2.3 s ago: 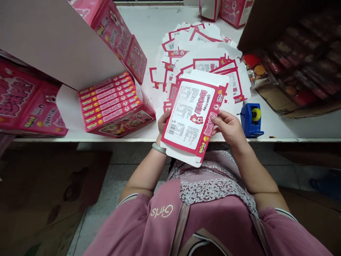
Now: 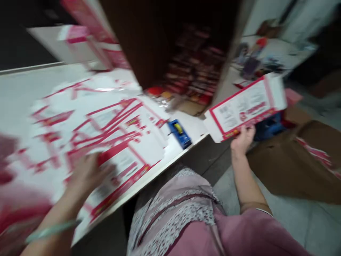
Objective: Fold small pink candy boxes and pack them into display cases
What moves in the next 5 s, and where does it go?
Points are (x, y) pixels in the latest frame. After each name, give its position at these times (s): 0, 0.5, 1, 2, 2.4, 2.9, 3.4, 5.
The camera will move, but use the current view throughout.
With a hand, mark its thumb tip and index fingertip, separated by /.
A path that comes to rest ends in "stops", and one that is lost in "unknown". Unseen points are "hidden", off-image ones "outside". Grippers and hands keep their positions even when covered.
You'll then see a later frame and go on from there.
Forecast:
pink and white candy box: (245, 107) (256, 98) (251, 94) stops
pink and white candy box: hidden (128, 157) (116, 177) (141, 177) (168, 164) (175, 134) (155, 161) hidden
right hand: (241, 127)/(246, 124) (258, 100)/(261, 98) (228, 101)/(226, 104) (136, 153)/(143, 149) unknown

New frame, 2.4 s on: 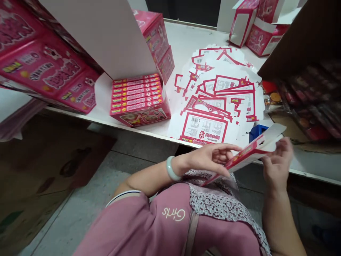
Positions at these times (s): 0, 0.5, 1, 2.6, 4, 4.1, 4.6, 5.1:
pink and white candy box: (245, 155) (261, 136) (225, 139) hidden hidden hidden hidden (202, 72)
clear tray of candy: hidden hidden hidden hidden (311, 108) (310, 112) (279, 108) (294, 109)
left hand: (233, 181)/(241, 155) (231, 155)/(231, 144) (219, 149)/(221, 140) unknown

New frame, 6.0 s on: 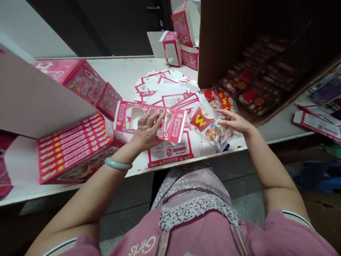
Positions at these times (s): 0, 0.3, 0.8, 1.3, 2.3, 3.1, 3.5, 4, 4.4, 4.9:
pink and white candy box: (151, 122) (162, 123) (159, 126) (175, 127) (173, 146) (168, 148) (171, 134) (187, 136) (186, 139) (177, 137)
clear tray of candy: (212, 126) (208, 143) (203, 137) hidden hidden hidden hidden hidden hidden hidden
left hand: (168, 136)/(165, 114) (175, 138)/(174, 118) (174, 140)/(175, 122) (176, 144)/(177, 130) (160, 143)/(161, 138) (160, 151)/(162, 147) (159, 139)/(152, 133) (177, 140)/(175, 133) (180, 140)/(184, 127) (166, 135)/(171, 123)
right hand: (216, 124)/(210, 111) (208, 135)/(199, 122) (210, 127)/(211, 119) (199, 131)/(203, 116) (189, 138)/(187, 136) (187, 147)/(182, 145) (226, 138)/(226, 135) (227, 146)/(227, 150) (195, 141)/(191, 134) (201, 137)/(208, 120)

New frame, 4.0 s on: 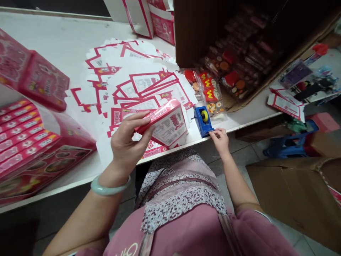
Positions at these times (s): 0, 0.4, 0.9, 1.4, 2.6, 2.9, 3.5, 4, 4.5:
pink and white candy box: (165, 124) (163, 128) (153, 127) (157, 117) (146, 138) (146, 133) (156, 127) (157, 130) (128, 131)
left hand: (153, 130)/(148, 121) (157, 130)/(159, 113) (137, 125)/(141, 110) (142, 135)/(105, 113) (140, 143)/(133, 139) (136, 135)/(124, 131) (148, 130)/(138, 123) (154, 134)/(162, 120) (64, 136)/(91, 120)
right hand: (210, 132)/(210, 135) (176, 129)/(170, 122) (183, 125)/(190, 105) (176, 99)/(185, 106) (166, 134)/(162, 132) (203, 124)/(202, 118) (211, 134)/(211, 136) (159, 124)/(162, 103) (151, 124)/(144, 121)

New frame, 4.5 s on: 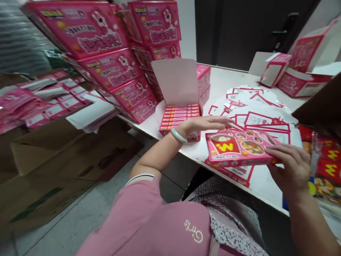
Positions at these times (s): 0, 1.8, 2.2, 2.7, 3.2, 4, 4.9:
pink and white candy box: (242, 147) (175, 103) (182, 97) (184, 98) (183, 105) (182, 106) hidden
right hand: (262, 155)/(263, 151) (189, 104)/(178, 99) (189, 97)/(183, 90) (190, 96)/(183, 91) (183, 103)/(179, 98) (195, 112)/(195, 107) (195, 119)/(193, 115)

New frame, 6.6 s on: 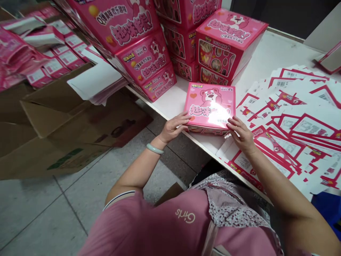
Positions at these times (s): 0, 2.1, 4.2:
left hand: (187, 126)/(189, 123) (200, 125)/(199, 121) (215, 126)/(216, 121)
right hand: (230, 130)/(225, 125) (295, 207)/(291, 208) (295, 207)/(289, 204)

